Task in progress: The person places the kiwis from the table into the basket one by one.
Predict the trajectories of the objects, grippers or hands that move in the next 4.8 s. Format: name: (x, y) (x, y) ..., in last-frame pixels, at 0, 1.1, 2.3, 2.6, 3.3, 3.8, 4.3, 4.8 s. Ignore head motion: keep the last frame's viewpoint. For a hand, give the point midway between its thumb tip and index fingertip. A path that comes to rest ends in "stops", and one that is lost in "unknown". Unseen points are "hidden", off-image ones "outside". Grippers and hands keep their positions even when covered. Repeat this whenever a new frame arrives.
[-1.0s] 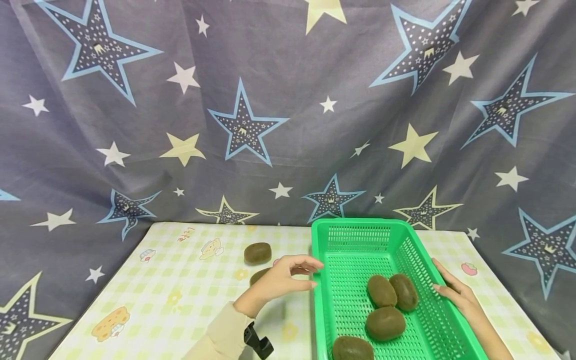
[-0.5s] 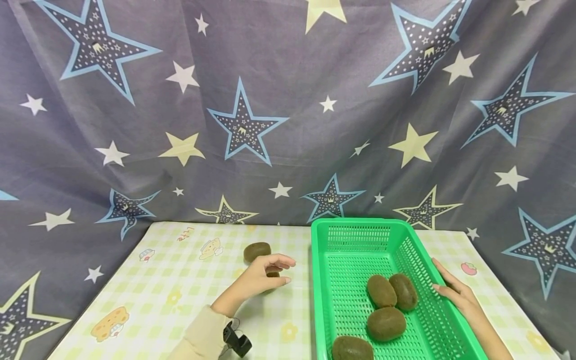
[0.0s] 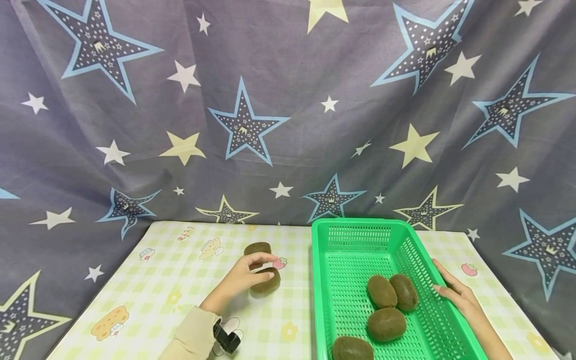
brown kiwi: (265, 281) (265, 280) (282, 271) (289, 268) (317, 268) (333, 270) (353, 318) (353, 318)
left hand: (268, 265) (264, 273) (281, 265) (288, 262) (315, 263) (331, 264) (333, 263) (310, 257)

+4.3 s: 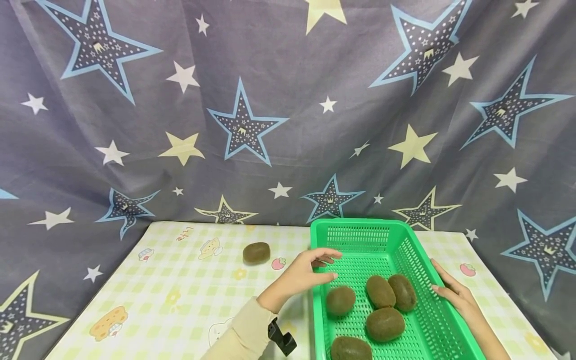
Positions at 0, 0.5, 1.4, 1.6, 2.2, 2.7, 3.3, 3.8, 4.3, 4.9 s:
brown kiwi: (256, 253) (256, 253) (256, 253) (256, 253) (257, 252) (257, 253) (260, 252) (277, 244) (299, 250) (327, 267)
left hand: (332, 263) (309, 257) (266, 244) (261, 242) (254, 242) (253, 249) (255, 249) (273, 242) (296, 247) (322, 263)

